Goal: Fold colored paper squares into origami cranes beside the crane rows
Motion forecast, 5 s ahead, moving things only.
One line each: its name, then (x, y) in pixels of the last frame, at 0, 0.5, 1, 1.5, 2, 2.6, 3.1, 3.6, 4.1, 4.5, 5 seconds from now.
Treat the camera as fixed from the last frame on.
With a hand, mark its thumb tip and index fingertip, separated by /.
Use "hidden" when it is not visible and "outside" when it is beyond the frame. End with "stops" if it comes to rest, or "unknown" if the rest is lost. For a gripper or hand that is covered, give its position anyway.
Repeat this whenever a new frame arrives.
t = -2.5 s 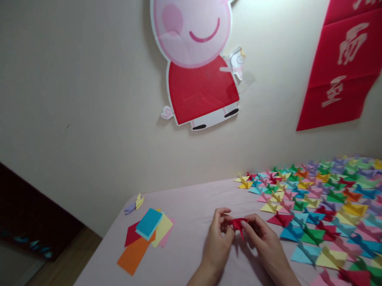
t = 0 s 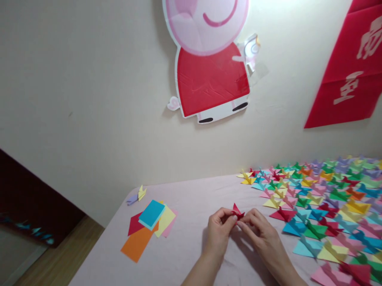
red origami crane: (238, 213) (236, 216) (242, 228) (240, 225) (242, 225) (240, 219) (237, 221) (241, 216) (238, 213) (239, 213) (236, 219)
left hand: (238, 216)/(237, 216) (238, 215)/(235, 217) (242, 226)/(241, 227) (236, 218)/(236, 217) (231, 214)/(237, 217) (228, 211)/(233, 213) (233, 214)/(241, 215) (239, 223)/(239, 214) (242, 224)/(241, 228) (242, 220)/(238, 224) (227, 208)/(240, 216)
right hand: (238, 220)/(239, 229) (247, 214)/(245, 220) (247, 215)/(246, 225) (243, 216)/(244, 224) (240, 218)/(244, 229) (241, 218)/(241, 222) (240, 219)/(239, 225) (245, 214)/(244, 217) (243, 217)/(242, 219) (243, 217)/(242, 220) (240, 219)/(239, 223)

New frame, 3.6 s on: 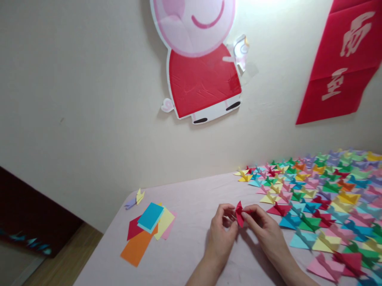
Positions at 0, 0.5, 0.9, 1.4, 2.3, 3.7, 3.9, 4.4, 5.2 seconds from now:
red origami crane: (239, 214) (236, 211) (237, 211) (234, 217) (236, 221) (240, 221) (239, 209) (253, 183) (254, 184)
left hand: (237, 221)/(237, 212) (240, 222)/(240, 226) (240, 217)/(236, 222) (225, 207)/(238, 214) (233, 215)/(235, 217) (235, 227)/(242, 226) (231, 213)/(238, 216) (250, 187)/(252, 188) (251, 188)/(248, 178)
right hand: (243, 212)/(242, 215) (241, 214)/(240, 217) (241, 215)/(240, 217) (239, 217)/(238, 221) (237, 218)/(238, 222) (249, 220)/(249, 228) (239, 235)/(249, 253) (227, 257)/(240, 261) (229, 256)/(241, 260)

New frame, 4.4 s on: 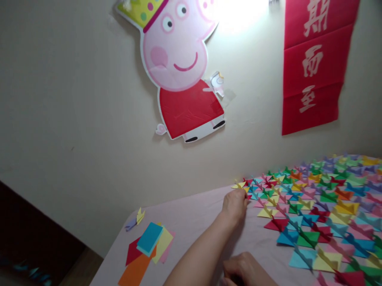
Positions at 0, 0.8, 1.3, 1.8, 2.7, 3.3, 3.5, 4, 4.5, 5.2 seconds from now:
pink paper square: (167, 252) (167, 252) (167, 252) (167, 252) (167, 252) (167, 252) (166, 250) (166, 249) (177, 243) (168, 233)
stack of blue paper squares: (149, 238) (149, 238) (149, 238) (149, 238) (156, 235) (152, 233) stops
left hand: (246, 200)/(248, 202) (247, 202)/(243, 191) (189, 255)/(192, 243) (153, 248)/(149, 237) (153, 246)/(150, 237) (156, 255)/(159, 244) (155, 251)/(159, 245) (162, 260)/(163, 249) (172, 257)/(175, 260) (158, 247)/(164, 246)
right hand: (224, 280)/(237, 285) (225, 279)/(237, 284) (222, 256)/(239, 273) (222, 256)/(238, 272) (221, 257)/(238, 273) (220, 258)/(237, 273) (221, 260)/(237, 274) (221, 260)/(238, 274) (221, 257)/(238, 272) (223, 253)/(240, 269)

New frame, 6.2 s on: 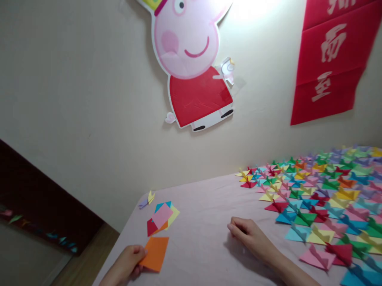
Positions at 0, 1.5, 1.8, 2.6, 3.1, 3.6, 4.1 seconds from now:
orange paper square: (155, 253) (234, 235) (232, 233) (233, 231) (231, 232) (238, 234) (243, 235)
left hand: (158, 251)/(144, 264) (236, 261)/(245, 250) (237, 262)/(245, 251) (241, 265)/(247, 252) (244, 260)/(246, 252) (245, 263)/(248, 252) (242, 268)/(248, 255)
right hand: (227, 225)/(238, 239) (247, 236)/(249, 240) (244, 233)/(245, 233) (244, 231)/(247, 236) (247, 237)/(244, 237) (259, 245)/(249, 226) (267, 240)/(253, 223)

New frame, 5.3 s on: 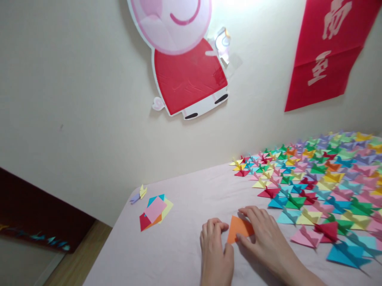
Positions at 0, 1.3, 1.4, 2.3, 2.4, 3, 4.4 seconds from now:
orange paper square: (239, 230) (235, 230) (234, 230) (236, 237) (235, 237) (230, 228) (231, 226)
left hand: (221, 249)/(229, 233) (209, 230)/(218, 215) (215, 230)/(227, 217) (225, 256)/(232, 234) (227, 255)/(232, 235) (227, 252)/(229, 231) (230, 254)/(233, 230)
right hand: (244, 232)/(238, 217) (249, 230)/(237, 227) (249, 229)/(237, 230) (249, 232)/(233, 235) (248, 232)/(236, 238) (237, 221)/(240, 228) (237, 218)/(240, 226)

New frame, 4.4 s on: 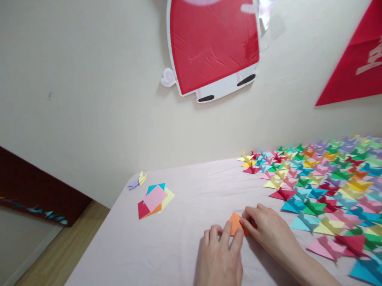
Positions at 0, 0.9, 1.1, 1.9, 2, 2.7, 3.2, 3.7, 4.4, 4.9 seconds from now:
left hand: (235, 253)/(240, 229) (238, 253)/(239, 233) (239, 253)/(239, 233) (237, 255)/(241, 238) (235, 254)/(241, 240) (230, 235)/(234, 226) (214, 240)/(228, 226) (218, 237)/(224, 224) (224, 242)/(229, 224) (225, 243)/(230, 221)
right hand: (245, 216)/(247, 225) (247, 227)/(241, 218) (244, 224)/(240, 216) (260, 232)/(244, 213) (260, 227)/(247, 211) (255, 231)/(242, 217) (256, 231)/(243, 217) (238, 232)/(230, 215) (256, 229)/(242, 217) (254, 240)/(237, 226)

